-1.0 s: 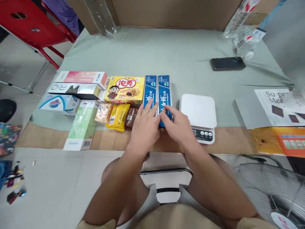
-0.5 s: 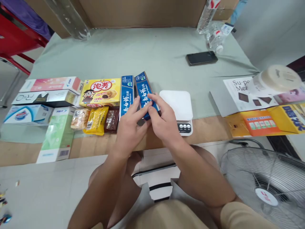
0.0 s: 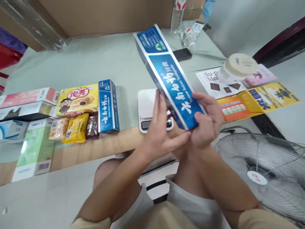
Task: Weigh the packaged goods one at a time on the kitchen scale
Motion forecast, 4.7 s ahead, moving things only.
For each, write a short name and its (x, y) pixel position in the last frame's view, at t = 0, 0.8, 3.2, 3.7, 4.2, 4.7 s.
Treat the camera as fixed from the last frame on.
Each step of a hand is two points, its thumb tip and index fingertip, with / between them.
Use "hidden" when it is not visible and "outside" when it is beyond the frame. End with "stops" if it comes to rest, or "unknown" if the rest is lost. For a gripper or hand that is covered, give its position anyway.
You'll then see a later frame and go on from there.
blue toothpaste box: (170, 78) (190, 102) (194, 100) (195, 98) (198, 96) (194, 99)
right hand: (191, 116)/(189, 98) (200, 122)/(201, 113) (195, 120)/(198, 110) (194, 127)/(194, 117) (192, 128)/(193, 118) (180, 129)/(177, 122)

